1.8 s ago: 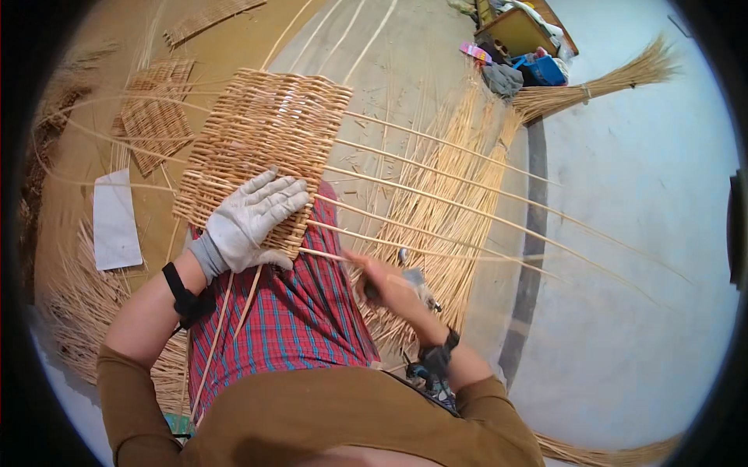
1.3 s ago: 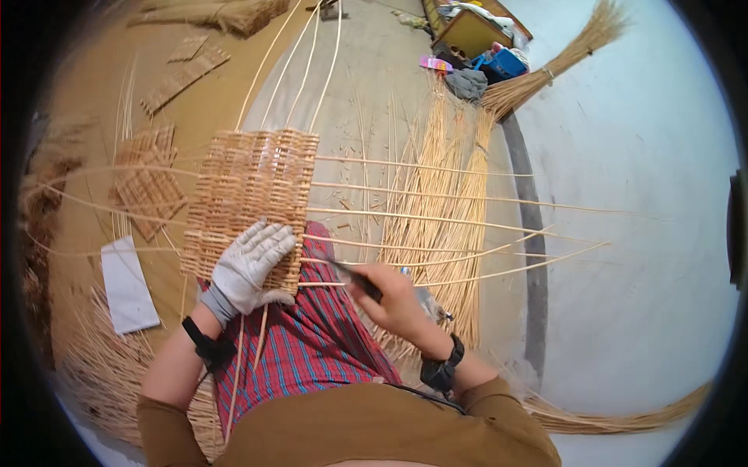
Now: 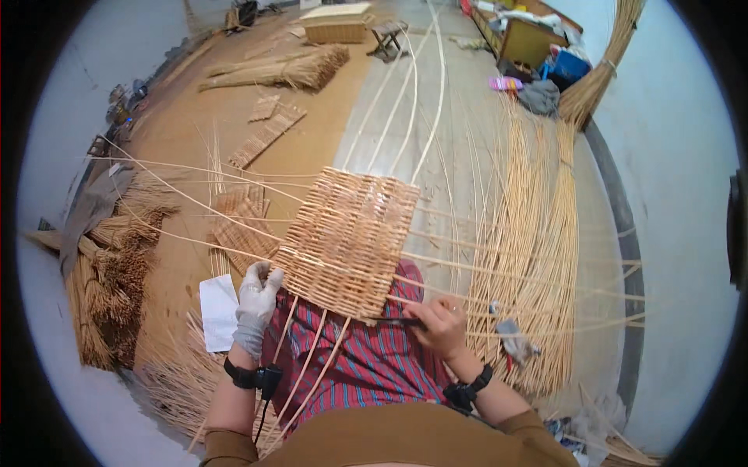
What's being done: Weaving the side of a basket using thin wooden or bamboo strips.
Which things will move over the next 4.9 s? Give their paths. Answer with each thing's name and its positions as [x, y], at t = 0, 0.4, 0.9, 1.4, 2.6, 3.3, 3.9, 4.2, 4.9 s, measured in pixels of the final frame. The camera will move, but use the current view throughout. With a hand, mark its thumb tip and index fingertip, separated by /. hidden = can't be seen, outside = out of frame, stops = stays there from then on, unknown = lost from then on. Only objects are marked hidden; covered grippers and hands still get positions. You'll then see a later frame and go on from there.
woven wicker panel with long spokes: [347, 242] [352, 238] [348, 237] [253, 131] [297, 287] [280, 284] [286, 283] [284, 285] [268, 288]
knife with dark blade: [400, 322] [401, 325] [417, 337] [442, 319] [365, 285] [326, 241] [315, 239] [312, 238] [238, 316]
left hand: [278, 273]/[268, 262] [280, 263]/[279, 266] [288, 263]/[287, 269] [187, 176]/[187, 177] [228, 316]/[216, 291] [233, 296]/[209, 276] [241, 210]/[226, 219] [197, 249]/[176, 213] [145, 248]/[166, 248]
right hand: [410, 316]/[413, 309] [408, 317]/[411, 312] [412, 325]/[414, 322] [438, 324]/[446, 309] [345, 290]/[364, 264] [316, 255]/[330, 217] [306, 257]/[316, 229] [305, 259]/[313, 224] [230, 294]/[224, 316]

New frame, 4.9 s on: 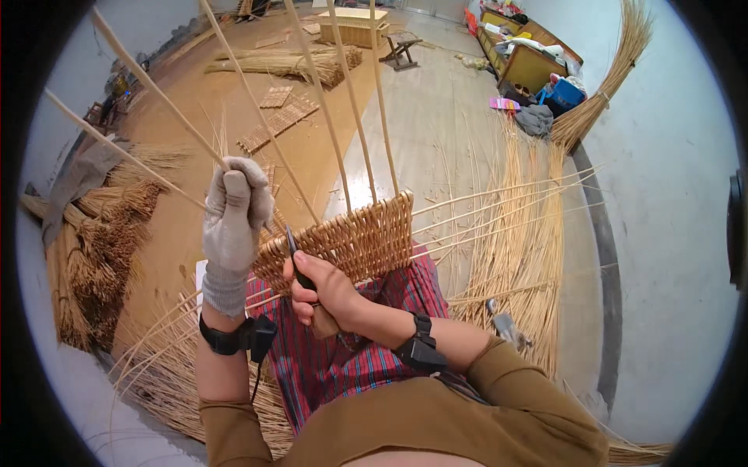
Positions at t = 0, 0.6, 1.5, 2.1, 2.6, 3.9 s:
woven wicker panel with long spokes: [345, 245] [358, 245] [355, 238] [329, 247] stops
knife with dark blade: [304, 276] [313, 306] [319, 280] hidden hidden [446, 350]
left hand: [234, 176]/[257, 183] [341, 218]/[335, 227] [317, 203]/[323, 198] [420, 324]/[439, 308] [437, 331]/[460, 317] [416, 328]/[404, 333]
right hand: [301, 251]/[288, 275] [292, 256]/[291, 279] [313, 241]/[305, 267] [342, 341]/[345, 341] [339, 333]/[342, 330] [460, 336]/[461, 336]

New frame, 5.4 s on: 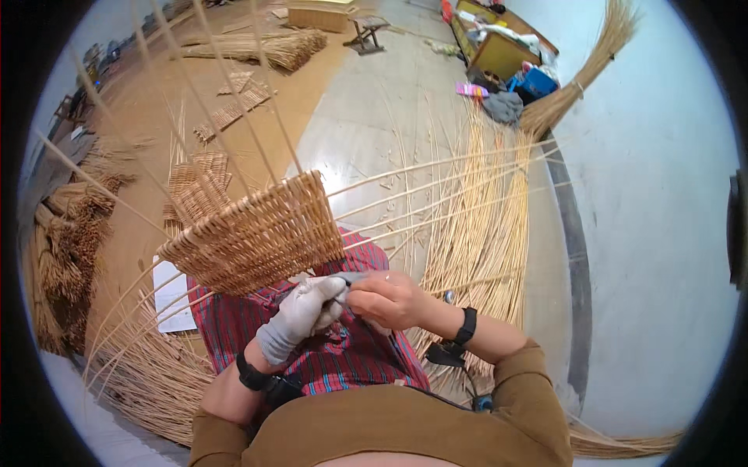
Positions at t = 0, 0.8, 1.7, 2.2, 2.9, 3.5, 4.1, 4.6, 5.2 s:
woven wicker panel with long spokes: [255, 237] [255, 237] [255, 237] [255, 237] [263, 238] [264, 239] [271, 246] [270, 250] [278, 241]
left hand: [338, 281]/[352, 292] [377, 342]/[365, 337] [354, 315]/[347, 306] [233, 259]/[226, 236] [232, 183]/[248, 190] [261, 208]/[250, 203] [259, 218]/[253, 181] [263, 216]/[260, 193] [267, 211]/[253, 192]
right hand: [350, 316]/[343, 305] [281, 247]/[264, 238] [358, 198]/[299, 179] [210, 216]/[205, 201] [364, 163]/[352, 157] [362, 194]/[352, 184] [234, 130]/[240, 120] [169, 136]/[190, 86] [381, 164]/[368, 160]

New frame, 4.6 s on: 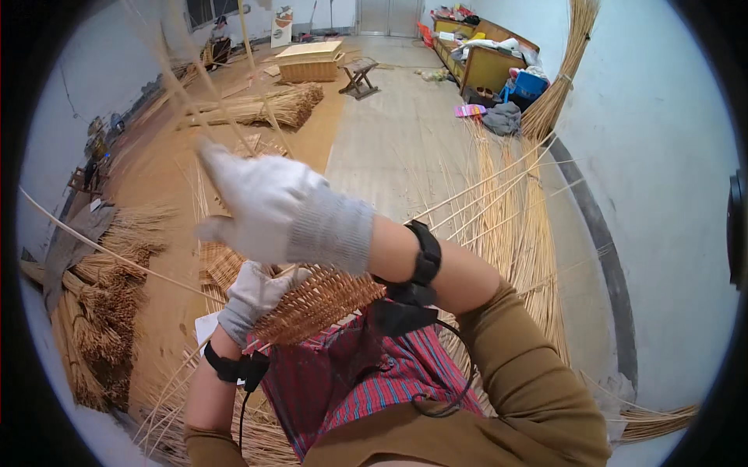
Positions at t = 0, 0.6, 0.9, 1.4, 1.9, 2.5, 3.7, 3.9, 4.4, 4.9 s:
woven wicker panel with long spokes: [318, 301] [328, 290] [331, 289] [331, 289] [334, 290] [330, 300] [353, 295] stops
left hand: [308, 273]/[301, 253] [312, 268]/[296, 253] [325, 260]/[310, 251] [325, 259]/[317, 242] [331, 271]/[322, 236] [334, 266]/[328, 253] [352, 267]/[339, 243] [356, 258]/[343, 247] [355, 262]/[343, 231] [358, 265]/[355, 241]
right hand: [222, 219]/[228, 173] [402, 210]/[390, 209] [398, 213]/[387, 209] [339, 197]/[327, 179] [310, 209]/[313, 159] [341, 279]/[344, 247] [423, 218]/[410, 212] [419, 217]/[409, 211] [386, 179]/[369, 203] [318, 179]/[325, 175]

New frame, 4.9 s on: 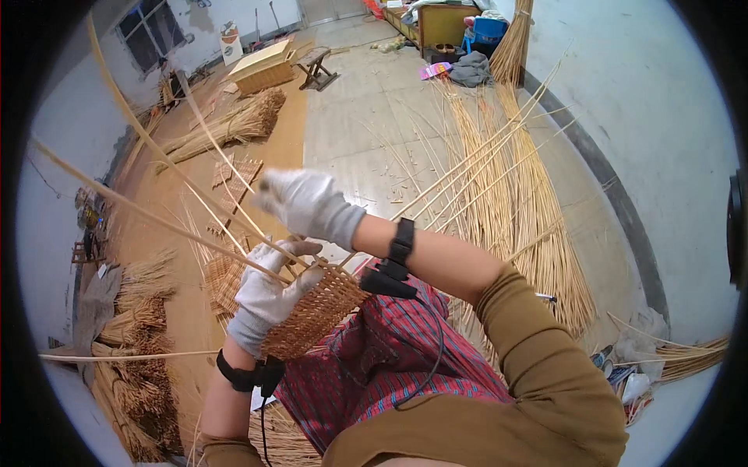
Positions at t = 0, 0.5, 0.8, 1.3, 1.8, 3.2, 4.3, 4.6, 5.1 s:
woven wicker panel with long spokes: [313, 311] [318, 306] [318, 308] [313, 305] [307, 307] [307, 309] [329, 308] [328, 308] [336, 307]
short thick wooden stick: hidden hidden hidden hidden hidden hidden [402, 250] [403, 252] [324, 201]
left hand: [318, 277]/[310, 252] [319, 282]/[308, 247] [323, 281]/[316, 255] [289, 260]/[289, 245] [270, 253]/[271, 245] [262, 257]/[266, 248] [314, 264]/[310, 256] [320, 262]/[312, 256] [344, 291]/[331, 261]
right hand: [254, 203]/[265, 194] [355, 179]/[334, 203] [383, 183]/[358, 204] [477, 369]/[482, 367] [463, 373]/[468, 369] [454, 376]/[456, 375] [398, 266]/[405, 257] [397, 262]/[401, 251] [315, 183]/[306, 185]

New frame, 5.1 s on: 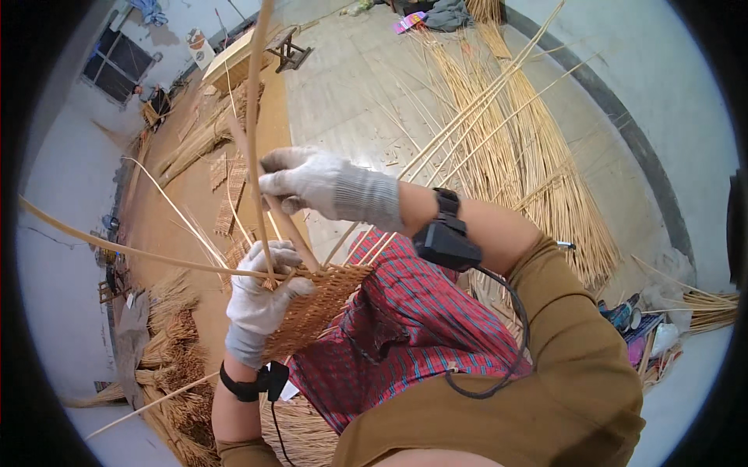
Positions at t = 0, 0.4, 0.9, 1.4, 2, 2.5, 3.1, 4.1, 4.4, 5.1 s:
woven wicker panel with long spokes: [310, 306] [307, 305] [311, 301] [312, 295] [306, 298] [308, 293] [296, 299] [295, 301] [295, 305] [298, 298]
short thick wooden stick: [275, 198] [272, 209] [270, 209] [262, 203] [260, 199] [265, 199] [258, 197] hidden hidden hidden
left hand: [315, 287]/[296, 259] [313, 284]/[289, 236] [309, 267]/[294, 236] [300, 257]/[287, 228] [287, 240]/[288, 248] [289, 236]/[282, 244] [293, 248]/[287, 236] [294, 240]/[286, 230] stops
right hand: [259, 184]/[255, 187] [259, 197]/[256, 201] [261, 176]/[254, 176] [361, 152]/[341, 164] [375, 135]/[346, 142] [378, 220]/[359, 221] [338, 272]/[327, 268] [309, 245]/[322, 244] [309, 242]/[316, 247] [345, 223]/[346, 217]

